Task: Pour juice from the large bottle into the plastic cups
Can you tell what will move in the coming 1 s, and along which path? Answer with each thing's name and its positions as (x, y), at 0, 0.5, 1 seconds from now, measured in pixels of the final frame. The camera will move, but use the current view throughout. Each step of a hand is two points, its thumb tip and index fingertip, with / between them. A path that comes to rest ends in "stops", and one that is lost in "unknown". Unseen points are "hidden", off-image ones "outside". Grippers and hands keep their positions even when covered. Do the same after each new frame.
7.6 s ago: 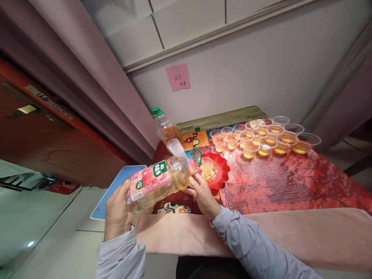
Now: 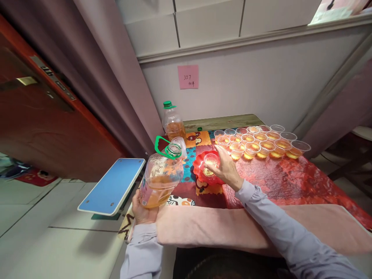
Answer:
right hand: (204, 164)/(212, 146) (191, 174)/(191, 161) (199, 169)/(195, 160)

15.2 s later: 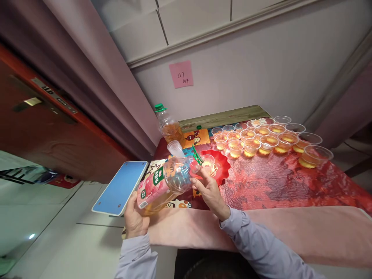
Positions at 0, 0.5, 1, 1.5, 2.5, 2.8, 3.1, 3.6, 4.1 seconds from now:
left hand: (136, 190)/(140, 186) (136, 186)/(140, 181) (138, 181)/(141, 177) (136, 180)/(138, 177) stops

